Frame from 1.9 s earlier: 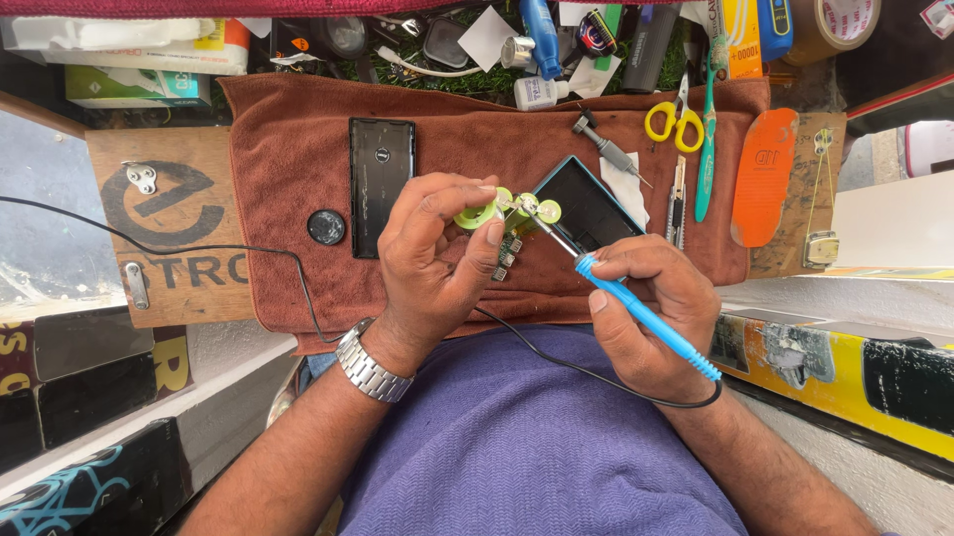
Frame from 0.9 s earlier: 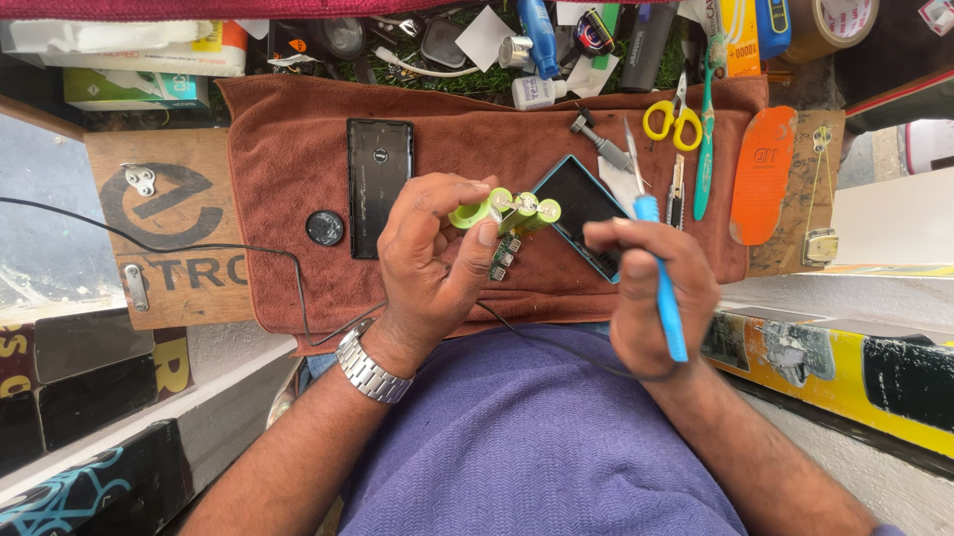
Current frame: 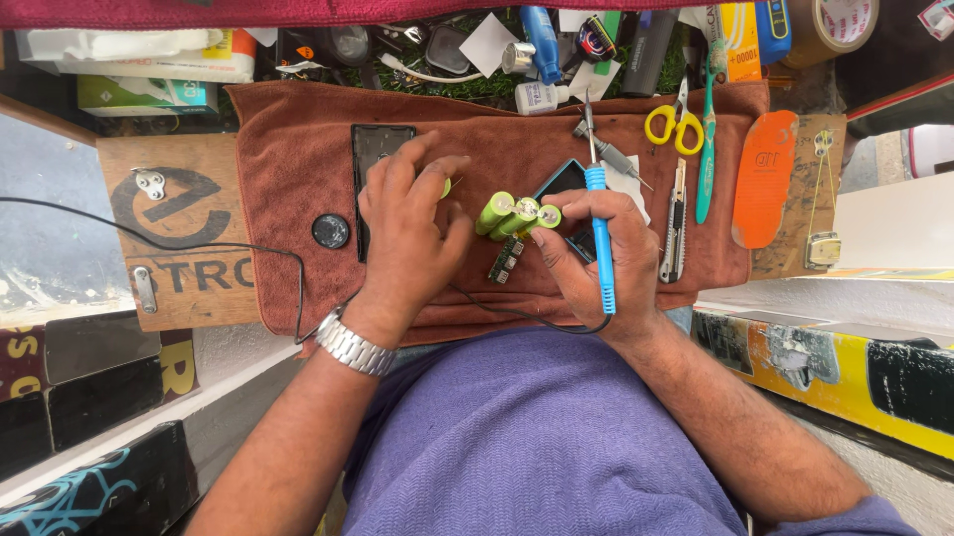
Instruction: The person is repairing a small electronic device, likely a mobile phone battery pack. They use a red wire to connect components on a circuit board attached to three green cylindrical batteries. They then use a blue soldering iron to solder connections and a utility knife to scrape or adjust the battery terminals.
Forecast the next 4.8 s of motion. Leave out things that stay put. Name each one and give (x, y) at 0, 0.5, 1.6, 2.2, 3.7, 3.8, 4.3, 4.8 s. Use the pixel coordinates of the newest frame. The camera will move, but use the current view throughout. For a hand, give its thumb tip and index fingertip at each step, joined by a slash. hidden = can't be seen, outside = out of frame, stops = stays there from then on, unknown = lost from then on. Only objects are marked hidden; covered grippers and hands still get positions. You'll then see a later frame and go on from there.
blue soldering iron: (599, 217) (593, 230) (593, 304) (588, 325) stops
green solder wire spool: (444, 188) (418, 183) stops
left hand: (455, 209)/(464, 163) (504, 230)/(506, 192) (506, 241)/(515, 213) (506, 241)/(515, 214) (505, 246)/(513, 219) (505, 246)/(512, 220) (505, 243)/(510, 211) (507, 252)/(498, 172)
right hand: (538, 232)/(569, 209) (533, 239)/(561, 218) (578, 311)/(598, 284) (564, 316)/(580, 301) (568, 317)/(583, 304) (568, 316)/(583, 304) (566, 312)/(581, 307) (570, 310)/(589, 301)

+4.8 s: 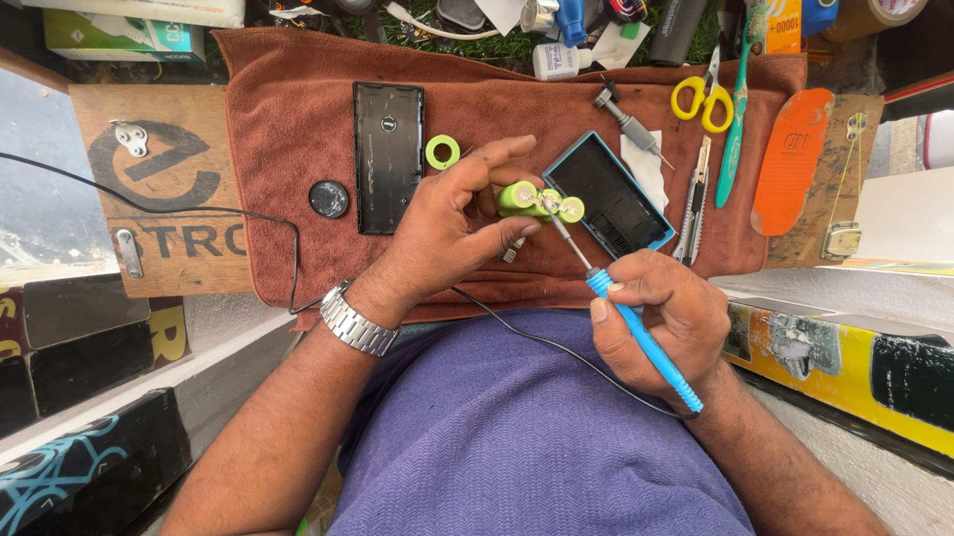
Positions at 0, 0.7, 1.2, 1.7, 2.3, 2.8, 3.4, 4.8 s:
left hand: (532, 232)/(530, 144) (530, 227)/(535, 191) (526, 225)/(533, 188) (530, 227)/(535, 190) (533, 225)/(543, 185) (542, 234)/(531, 195) (537, 219)/(520, 186) (530, 211)/(520, 191)

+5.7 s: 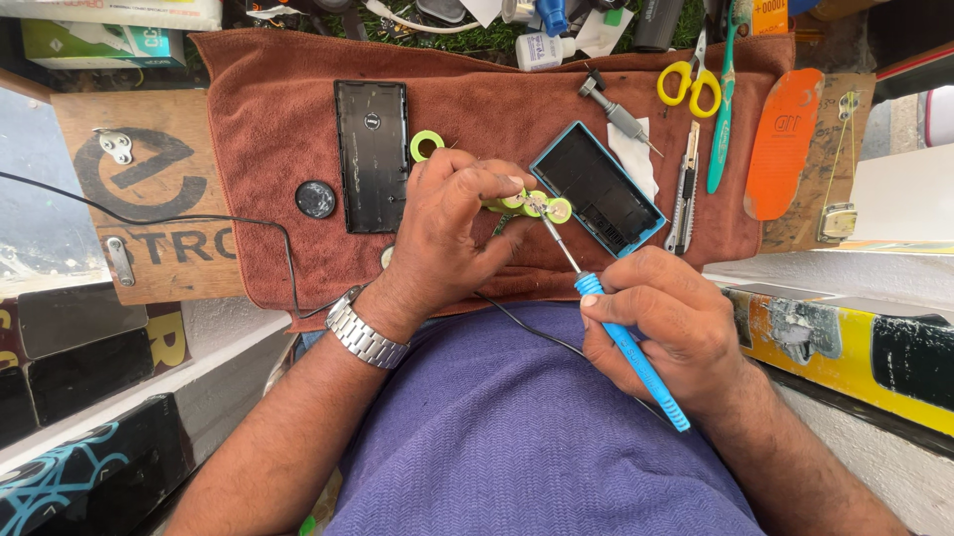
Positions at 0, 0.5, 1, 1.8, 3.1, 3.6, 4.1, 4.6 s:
blue soldering iron: (608, 320) (619, 317) (618, 314) (640, 303) (618, 318) (650, 280) (642, 251) (616, 284)
left hand: (520, 227)/(513, 190) (526, 225)/(515, 189) (525, 224)/(513, 188) (511, 213)/(511, 195) (511, 190)/(543, 202) (516, 190)/(525, 174) (524, 211)/(521, 167) (504, 220)/(532, 196)
right hand: (587, 312)/(599, 305) (592, 309)/(612, 295) (590, 308)/(611, 294) (616, 293)/(630, 288) (591, 309)/(610, 298) (629, 280)/(657, 262) (619, 251)/(648, 225) (591, 288)/(614, 265)

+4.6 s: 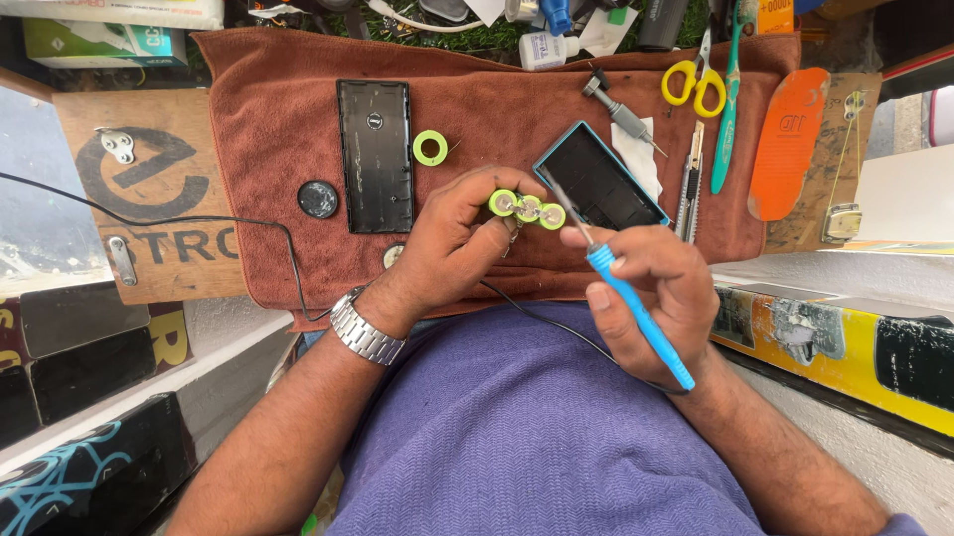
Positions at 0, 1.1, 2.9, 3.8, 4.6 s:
green three-cell battery pack with circuit board: (526, 210) (513, 215) outside (524, 204) (582, 168)
blue soldering iron: (619, 283) (657, 234) hidden hidden hidden
gray precision screwdriver: (623, 116) (623, 116) (623, 116) (623, 116) (681, 81)
left hand: (506, 219)/(534, 195) (503, 239)/(524, 205) outside (516, 215)/(503, 183) (595, 190)/(584, 144)
right hand: (593, 287)/(617, 264) (633, 241)/(655, 208) unknown

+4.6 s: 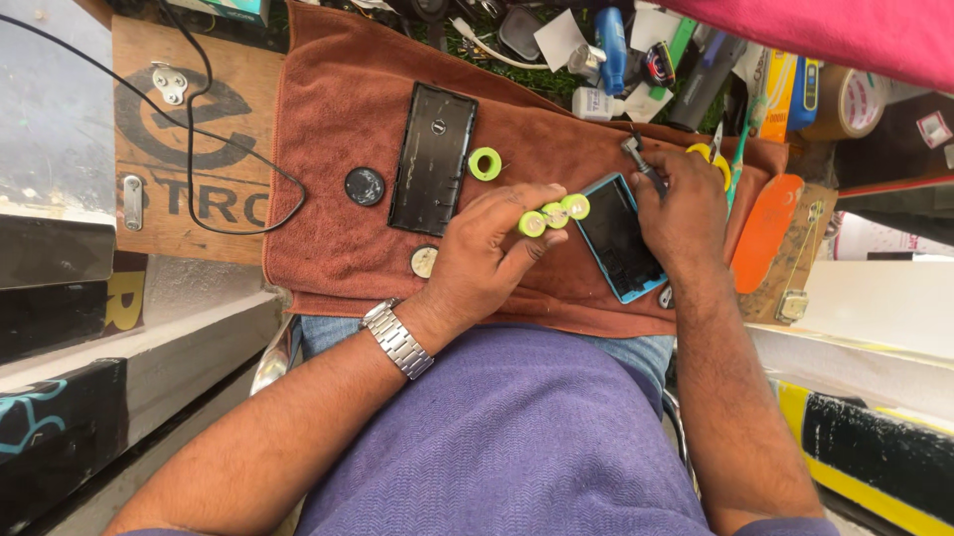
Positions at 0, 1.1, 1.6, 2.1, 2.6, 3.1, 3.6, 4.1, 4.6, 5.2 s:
green three-cell battery pack with circuit board: (553, 216) (556, 221) (550, 223) (549, 230) (549, 234) (550, 239) (556, 237) (560, 238) (547, 228) (561, 215)
gray precision screwdriver: (647, 167) (601, 244) (590, 256) (569, 250) (560, 249) (691, 187) (740, 190) (752, 165) (730, 179) (730, 179)
silver and black utility knife: (669, 290) (669, 290) (669, 290) (669, 290) (669, 290) (669, 290) (669, 290) (669, 290) (696, 239) (741, 220)
left hand: (560, 238)/(559, 196) (548, 236)/(558, 197) (557, 238)/(554, 202) (551, 249)/(554, 211) (547, 256)/(550, 217) (548, 259)/(548, 223) (557, 258)/(558, 219) (557, 256)/(559, 222) (549, 233)/(549, 213) (564, 233)/(555, 200)
right hand: (639, 174)/(652, 158) (601, 270)/(606, 233) (601, 280)/(611, 246) (590, 281)/(582, 247) (597, 280)/(583, 246) (687, 212)/(697, 189) (714, 215)/(744, 187) (698, 208)/(712, 189) (686, 237)/(708, 216) (718, 231)/(758, 204)

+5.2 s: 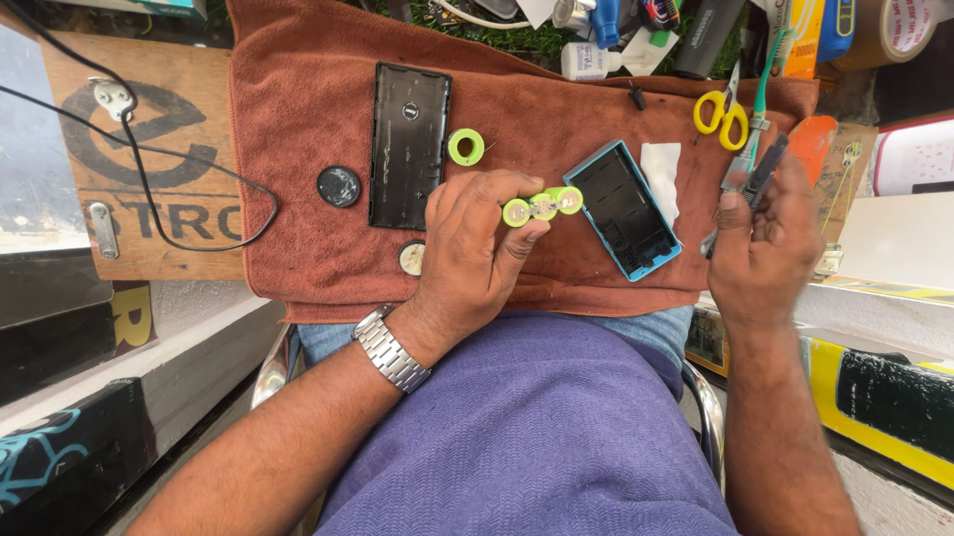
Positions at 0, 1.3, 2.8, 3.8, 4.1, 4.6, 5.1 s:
silver and black utility knife: (751, 186) (614, 300) (589, 329) stops
right hand: (726, 195)/(771, 160) (572, 268)/(585, 248) (554, 275)/(565, 265) (554, 276)/(570, 267) (548, 276)/(564, 269) (554, 276)/(573, 267) (556, 277)/(573, 269)

